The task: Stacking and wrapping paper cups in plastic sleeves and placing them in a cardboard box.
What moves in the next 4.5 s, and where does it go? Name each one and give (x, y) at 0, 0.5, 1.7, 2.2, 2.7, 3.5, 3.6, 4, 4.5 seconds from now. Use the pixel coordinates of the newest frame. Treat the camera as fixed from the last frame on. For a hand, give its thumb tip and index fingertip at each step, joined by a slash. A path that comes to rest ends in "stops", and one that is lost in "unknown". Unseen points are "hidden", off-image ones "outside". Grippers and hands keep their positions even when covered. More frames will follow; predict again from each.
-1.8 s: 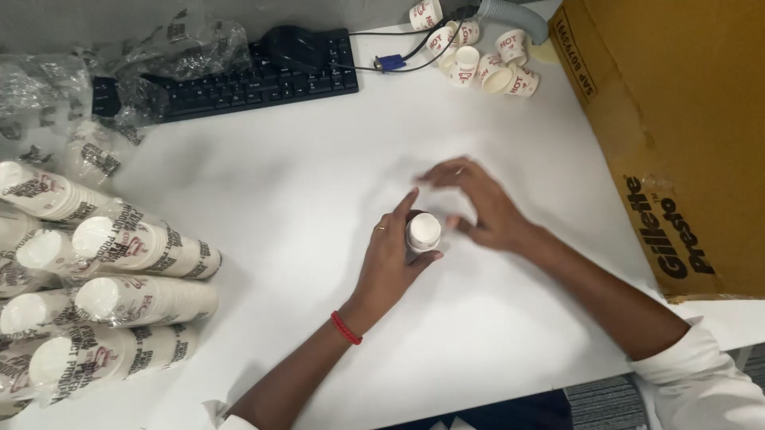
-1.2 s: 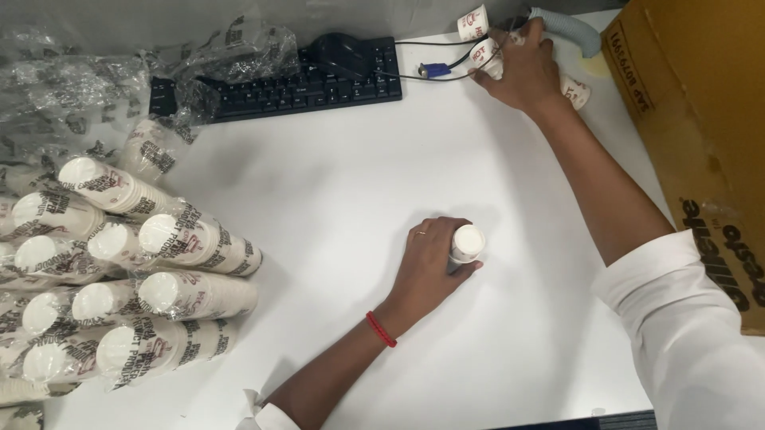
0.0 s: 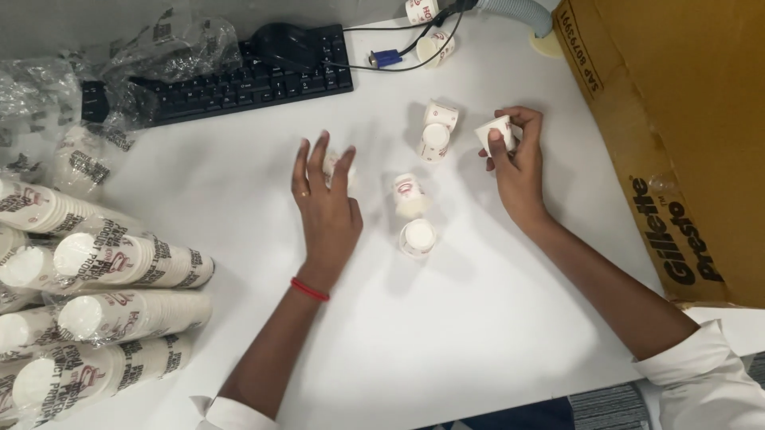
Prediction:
tall stack of upside-down paper cups: (417, 238) (417, 238) (417, 238) (427, 230) (430, 224) stops
white paper cup with red print: (336, 167) (328, 161) (351, 166) (427, 224) hidden hidden hidden hidden hidden
white paper cup with red print: (496, 135) (434, 226) hidden hidden hidden hidden hidden hidden hidden
white paper cup with red print: (435, 141) (435, 141) (458, 206) hidden hidden hidden hidden hidden hidden
white paper cup with red print: (441, 116) (441, 116) (441, 116) (441, 116) (516, 30) (454, 45) (449, 52) hidden hidden
white paper cup with red print: (435, 47) (435, 47) (435, 47) (435, 47) (435, 47) (435, 47) (429, 40) (469, 64) (424, 12)
white paper cup with red print: (421, 10) (421, 10) (421, 10) (421, 10) (421, 10) (421, 10) (421, 10) (421, 10) outside
left hand: (336, 197)/(350, 151) (348, 160)/(330, 148) (361, 173)/(354, 156) (444, 238)/(437, 216) (455, 239)/(439, 201) (457, 241)/(440, 211) stops
right hand: (495, 130)/(509, 117) (422, 244)/(423, 212) (459, 209)/(466, 177) (437, 253)/(436, 210) (491, 51)/(514, 8) (454, 65)/(444, 14) (454, 75)/(428, 33) (475, 81)/(479, 56) outside

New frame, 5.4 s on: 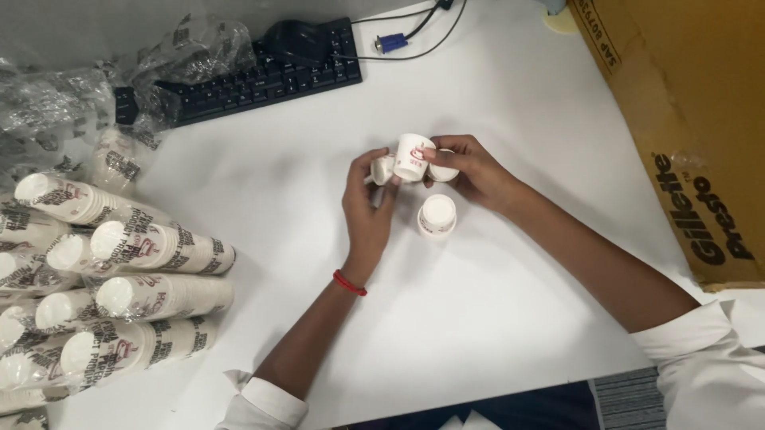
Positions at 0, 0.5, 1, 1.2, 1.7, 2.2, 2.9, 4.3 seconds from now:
tall stack of upside-down paper cups: (436, 216) (443, 221) (430, 223) (430, 223) (430, 223) (426, 216) (434, 205) (430, 194)
brown Gillette cardboard box: (681, 125) (681, 125) (681, 125) (681, 125) (681, 125) (681, 125) (681, 125) (733, 170)
white paper cup with red print: (443, 166) (462, 159) (461, 166) (462, 164) (445, 188) (452, 137) (452, 203) hidden
white paper cup with red print: (412, 156) (427, 140) (420, 157) (418, 151) (403, 160) (419, 211) hidden hidden
white paper cup with red print: (382, 170) (444, 215) hidden hidden hidden hidden hidden hidden
left hand: (398, 177)/(385, 153) (464, 228)/(447, 197) (402, 187)/(380, 150) (406, 172)/(404, 146) (414, 171)/(406, 139) (424, 235)/(441, 163) (442, 230)/(433, 182) (448, 213)/(426, 170)
right hand: (428, 151)/(417, 158) (441, 138)/(439, 149) (431, 174)/(436, 161) (429, 167)/(435, 129) (422, 162)/(416, 166) (451, 126)/(440, 117) (423, 220)/(436, 200) (589, 245)/(641, 249)

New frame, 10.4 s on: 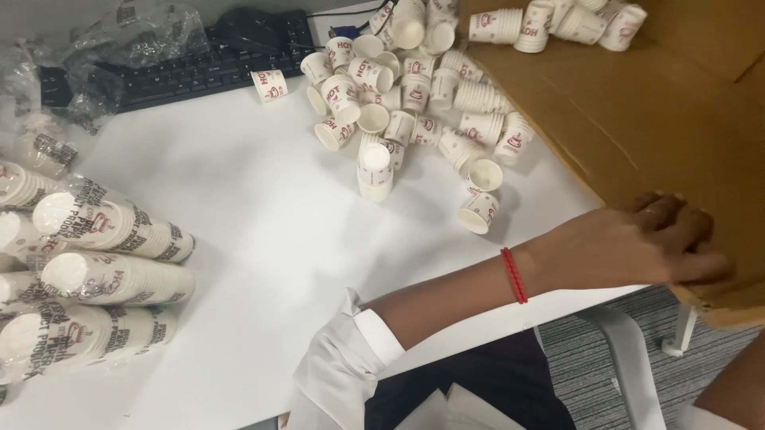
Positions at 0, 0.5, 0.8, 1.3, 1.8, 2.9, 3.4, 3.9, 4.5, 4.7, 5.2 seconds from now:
tall stack of upside-down paper cups: (375, 171) (375, 171) (375, 171) (375, 171) (375, 171) (375, 171) (375, 171) (375, 171) (376, 185) (382, 188) (385, 192)
brown Gillette cardboard box: (639, 131) (662, 133) (654, 75) (665, 77) (665, 91) (653, 107) (669, 105) (616, 109) stops
short stack of paper cups: (460, 152) (460, 152) (460, 152) (460, 152) (460, 152) (460, 152) (460, 152) (460, 152) (410, 168) stops
left hand: (678, 255)/(705, 249) (724, 275)/(752, 282) (758, 207)/(735, 231) outside (581, 167)/(577, 172) (562, 240)/(560, 239) outside (651, 243)/(696, 260) (389, 205)/(346, 157) (394, 211)/(360, 164) (402, 212)/(370, 171)

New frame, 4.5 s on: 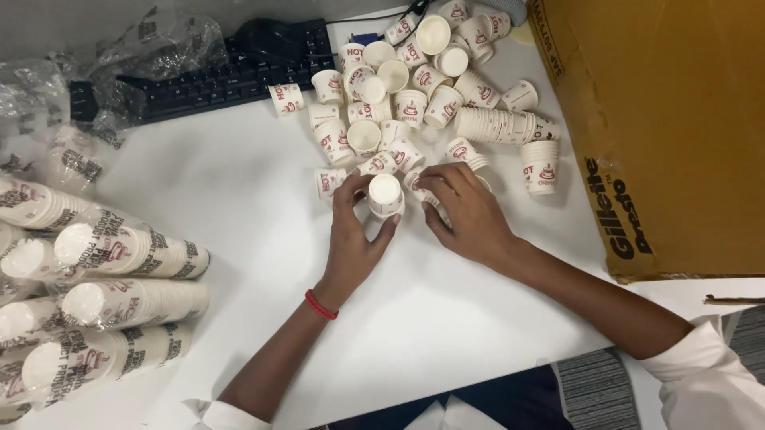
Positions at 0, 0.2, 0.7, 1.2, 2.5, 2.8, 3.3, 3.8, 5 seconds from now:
tall stack of upside-down paper cups: (385, 197) (391, 200) (394, 205) (404, 217) (407, 222) (406, 221) (412, 226) (415, 229) (409, 221)
short stack of paper cups: (421, 184) (426, 188) (426, 188) (426, 188) (434, 162) (441, 160) (413, 219) hidden hidden
left hand: (398, 218)/(354, 170) (403, 224)/(368, 176) (411, 226)/(379, 184) (418, 235)/(393, 193) (421, 242)/(399, 202) (419, 241)/(397, 201) (420, 251)/(400, 201) (428, 254)/(411, 212) (357, 144)/(348, 110)
right hand: (430, 209)/(425, 184) (456, 222)/(447, 208) (480, 228)/(473, 195) (433, 203)/(421, 178) (444, 187)/(446, 147) (447, 188)/(472, 141) (414, 250)/(409, 196) (456, 165)/(465, 144) (392, 256)/(397, 184)

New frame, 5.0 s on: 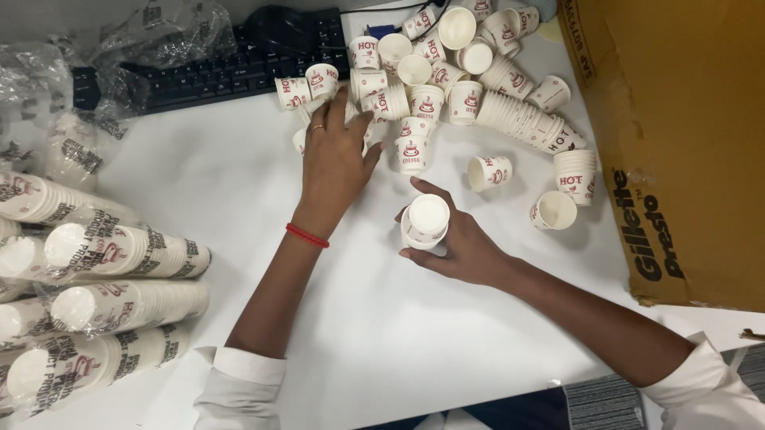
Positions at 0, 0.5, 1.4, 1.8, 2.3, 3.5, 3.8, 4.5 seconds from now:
clear printed plastic sleeve: hidden hidden hidden hidden (159, 42) (330, 230) (310, 220) (321, 333)
short stack of paper cups: hidden (350, 145) (428, 206) hidden hidden hidden hidden hidden
white paper cup with red print: (301, 141) (277, 157) (182, 236) stops
left hand: (374, 140)/(367, 105) (368, 159)/(352, 128) (440, 246)/(420, 188) (299, 119)/(280, 87) (213, 90)/(217, 50) (364, 263)/(371, 258) (384, 282)/(387, 286) (388, 276)/(399, 272)
right hand: (406, 257)/(414, 183) (407, 254)/(406, 218) (418, 259)/(413, 227) (401, 254)/(396, 219) (396, 260)/(393, 229) (400, 279)/(395, 267) (404, 290)/(394, 281) (411, 270)/(405, 281)

